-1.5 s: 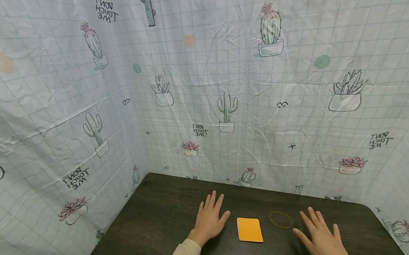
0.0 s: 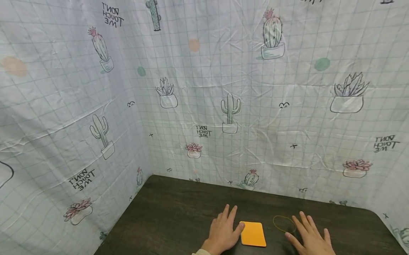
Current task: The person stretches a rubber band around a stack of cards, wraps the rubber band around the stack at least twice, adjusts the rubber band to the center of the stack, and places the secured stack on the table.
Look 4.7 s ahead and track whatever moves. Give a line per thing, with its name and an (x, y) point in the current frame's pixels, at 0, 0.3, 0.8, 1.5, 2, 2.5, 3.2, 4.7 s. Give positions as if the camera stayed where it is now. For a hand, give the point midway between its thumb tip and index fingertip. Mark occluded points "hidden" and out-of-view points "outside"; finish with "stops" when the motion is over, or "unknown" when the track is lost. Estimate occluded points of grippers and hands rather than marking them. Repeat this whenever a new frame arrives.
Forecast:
left hand: (247, 213) (250, 214) (253, 219) (252, 225) (254, 229) (253, 230) (255, 229) (258, 226)
right hand: (298, 240) (295, 228) (291, 226) (287, 226) (286, 225) (283, 225) (288, 217) (298, 213)

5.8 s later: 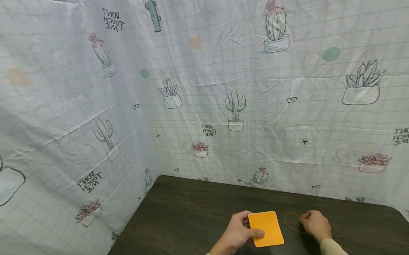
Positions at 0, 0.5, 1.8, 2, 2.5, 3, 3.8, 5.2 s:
stack of orange cards: (266, 229) (266, 229) (267, 231) (267, 231) (268, 231) (266, 231) (264, 228) (255, 220)
thin yellow rubber band: (297, 222) (296, 223) (291, 207) (293, 204) (289, 205) (292, 205) (283, 210) (262, 221)
left hand: (268, 224) (267, 224) (269, 226) (269, 227) (269, 227) (268, 227) (266, 224) (259, 217)
right hand: (304, 220) (307, 220) (299, 204) (302, 201) (295, 202) (296, 195) (281, 204) (265, 215)

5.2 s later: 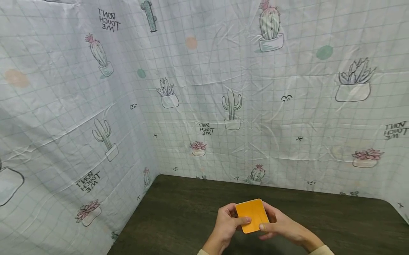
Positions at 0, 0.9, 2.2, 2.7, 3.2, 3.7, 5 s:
stack of orange cards: (252, 216) (245, 202) (242, 196) (243, 195) (238, 189) (235, 186) (237, 194)
thin yellow rubber band: (258, 216) (249, 212) (246, 208) (251, 208) (249, 205) (247, 202) (243, 209)
left hand: (255, 213) (248, 200) (245, 195) (247, 193) (241, 188) (239, 185) (239, 193)
right hand: (262, 210) (259, 226) (249, 233) (265, 210) (271, 208) (272, 203) (263, 202)

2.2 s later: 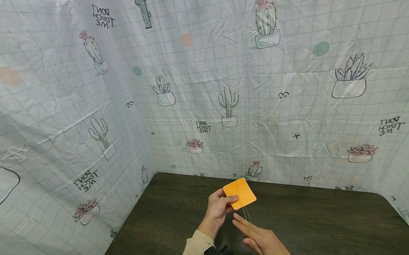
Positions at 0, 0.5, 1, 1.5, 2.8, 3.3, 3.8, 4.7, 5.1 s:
stack of orange cards: (240, 193) (241, 192) (235, 186) (232, 183) (234, 191) (240, 200) (244, 208) (246, 214) (248, 215)
thin yellow rubber band: (243, 205) (248, 205) (246, 202) (244, 199) (240, 206) (243, 211) (247, 216) (250, 219) (252, 220)
left hand: (243, 192) (244, 190) (238, 185) (236, 182) (236, 190) (241, 198) (245, 204) (247, 209) (249, 210)
right hand: (246, 229) (262, 207) (267, 204) (268, 200) (260, 198) (259, 202) stops

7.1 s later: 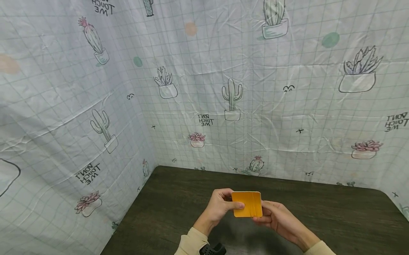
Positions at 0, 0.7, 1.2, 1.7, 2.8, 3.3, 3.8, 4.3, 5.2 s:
thin yellow rubber band: (252, 206) (247, 199) (252, 203) (251, 205) (247, 209) (248, 209) (249, 208) (252, 199) (251, 199)
left hand: (249, 200) (245, 195) (250, 199) (254, 195) (253, 191) (252, 192) (254, 195) (258, 207) (256, 208)
right hand: (262, 202) (265, 204) (265, 195) (265, 196) (261, 199) (261, 200) (262, 199) (265, 192) (265, 192)

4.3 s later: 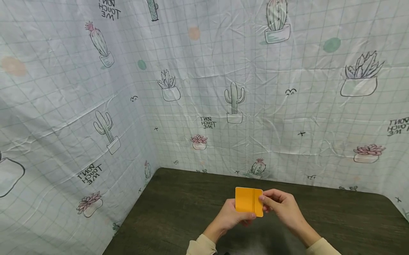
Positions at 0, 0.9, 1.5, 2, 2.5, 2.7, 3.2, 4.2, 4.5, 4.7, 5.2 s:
stack of orange cards: (249, 202) (249, 202) (247, 212) (247, 212) (251, 207) (252, 207) (254, 207) (254, 214) stops
thin yellow rubber band: (254, 202) (253, 202) (249, 213) (249, 213) (253, 207) (255, 207) (257, 207) (257, 214) stops
left hand: (260, 210) (258, 211) (256, 195) (256, 195) (254, 195) (252, 197) (250, 200) (250, 207) stops
right hand: (267, 195) (267, 195) (263, 203) (264, 204) (267, 200) (269, 199) (270, 200) (269, 208) (269, 210) stops

